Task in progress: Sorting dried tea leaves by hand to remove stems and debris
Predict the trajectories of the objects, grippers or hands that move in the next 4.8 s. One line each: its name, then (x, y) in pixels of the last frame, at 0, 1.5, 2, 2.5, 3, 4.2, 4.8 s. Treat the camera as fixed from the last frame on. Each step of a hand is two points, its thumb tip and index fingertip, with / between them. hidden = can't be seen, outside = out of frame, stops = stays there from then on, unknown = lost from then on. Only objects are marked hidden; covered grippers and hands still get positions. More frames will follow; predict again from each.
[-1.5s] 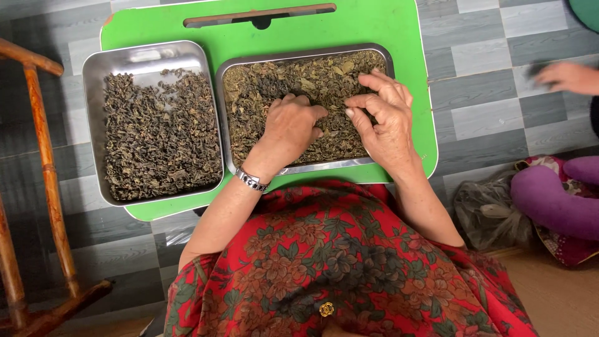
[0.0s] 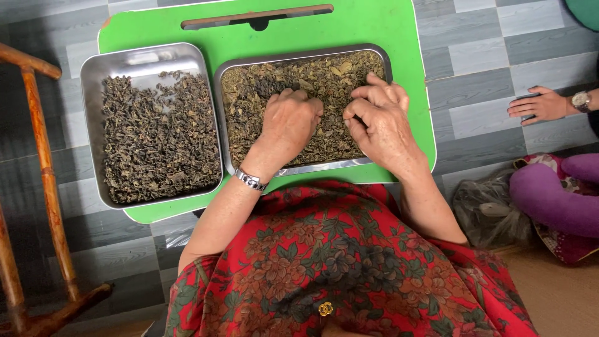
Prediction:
small dark dried tea leaf: hidden hidden hidden (338, 113) (342, 110) (232, 118) (171, 134)
left hand: (314, 115)/(317, 114) (322, 116)/(318, 118) (320, 121)/(321, 127) (340, 120)/(338, 108) (333, 121)/(340, 106) (231, 117)/(230, 120) (173, 140)/(161, 138)
right hand: (346, 122)/(348, 118) (359, 110)/(357, 112) (352, 110)/(344, 109) (344, 115)/(345, 110) (357, 103)/(351, 101) (321, 124)/(319, 117) (315, 138)/(314, 121)

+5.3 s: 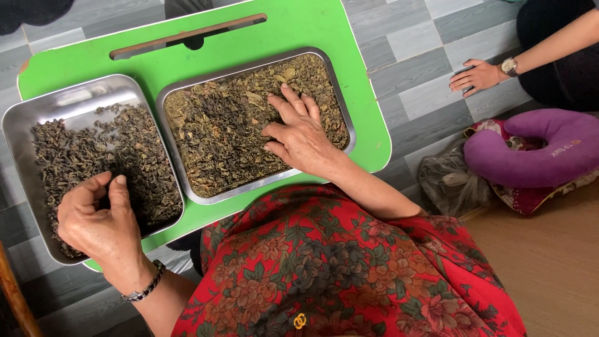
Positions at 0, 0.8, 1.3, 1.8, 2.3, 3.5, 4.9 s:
left hand: (119, 180)/(104, 181) (183, 155)/(178, 159) (225, 153)/(225, 151) (228, 153)/(228, 151) (228, 152)/(228, 150) (274, 161)/(268, 155) (243, 130)/(250, 131)
right hand: (271, 147)/(269, 137) (271, 123)/(273, 126) (271, 136)/(270, 131) (272, 141)/(266, 137) (277, 159)/(279, 154) (280, 132)/(282, 131) (276, 122)/(274, 122)

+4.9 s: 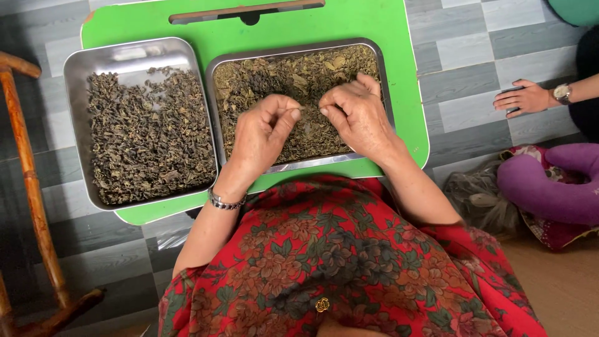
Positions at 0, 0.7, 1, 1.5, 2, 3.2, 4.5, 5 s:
left hand: (293, 110)/(299, 112) (275, 125)/(271, 116) (289, 128)/(279, 97) (288, 131)/(283, 108) (290, 128)/(284, 105) (250, 105)/(245, 109) (285, 101)/(287, 100) (294, 101)/(298, 100)
right hand: (323, 108)/(322, 108) (298, 91)/(296, 98) (298, 97)/(298, 103) (296, 100)/(301, 106) (300, 102)/(300, 100) (310, 101)/(306, 92) (324, 101)/(324, 109) (321, 107)/(317, 105)

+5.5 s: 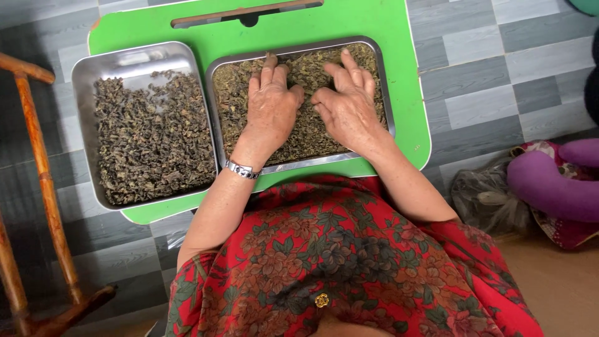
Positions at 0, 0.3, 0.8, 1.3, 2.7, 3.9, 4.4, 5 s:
small dried tea leaf piece: hidden hidden hidden hidden hidden (320, 105) (299, 108) hidden
left hand: (297, 98)/(292, 99) (297, 98)/(291, 99) (296, 96)/(289, 96) (236, 107)/(234, 108) (302, 97)/(296, 103) (317, 109)/(320, 104) (293, 107)/(300, 100) (283, 114)/(287, 117)
right hand: (321, 106)/(318, 105) (311, 107)/(319, 107) (318, 109)/(317, 112) (317, 105)/(316, 113) (326, 94)/(328, 90) (330, 94)/(321, 76) (318, 96)/(313, 88) (322, 105)/(322, 103)

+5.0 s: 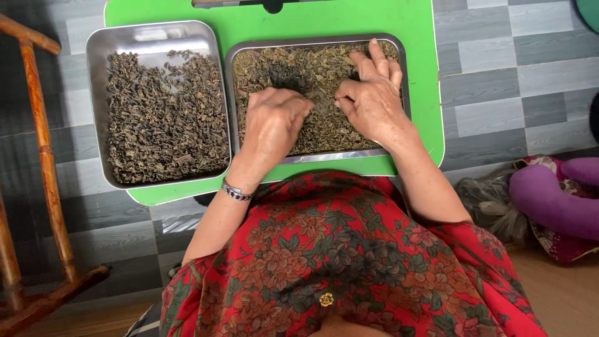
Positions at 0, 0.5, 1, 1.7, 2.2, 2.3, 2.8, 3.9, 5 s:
dried tea leaf with thin pale stem: hidden hidden hidden hidden hidden hidden hidden (293, 81) (183, 101)
left hand: (304, 107)/(309, 110) (316, 130)/(322, 126) (310, 128)/(316, 123) (308, 132)/(317, 129) (299, 112)/(305, 106) (296, 104)/(302, 96) (299, 90)/(304, 91) (285, 84)/(285, 86) (179, 111)/(173, 106)
right hand: (342, 102)/(342, 99) (338, 84)/(317, 73) (328, 83)/(319, 85) (323, 82)/(317, 88) (342, 81)/(330, 88) (341, 85)/(328, 90) (345, 101)/(340, 102) (317, 77)/(317, 79) (312, 76)/(318, 89)

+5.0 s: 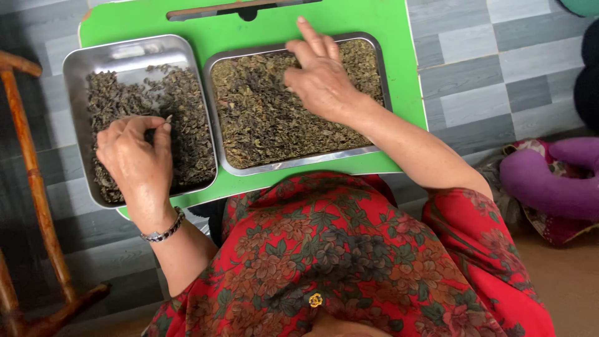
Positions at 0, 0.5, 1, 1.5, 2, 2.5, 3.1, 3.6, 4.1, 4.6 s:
left hand: (165, 128)/(159, 124) (182, 116)/(175, 112) (241, 108)/(240, 101) (259, 118)/(260, 105) (277, 113)/(278, 99) (277, 115)/(276, 104) (296, 116)/(296, 97) (254, 98)/(248, 93) (161, 124)/(148, 103) (258, 87)/(258, 91)
right hand: (294, 83)/(301, 96) (301, 83)/(300, 88) (302, 86)/(298, 89) (291, 96)/(294, 96) (290, 100)/(297, 104) (302, 109)/(298, 102) (305, 111)/(301, 105) (288, 87)/(289, 84) (299, 101)/(293, 96) (311, 88)/(307, 93)

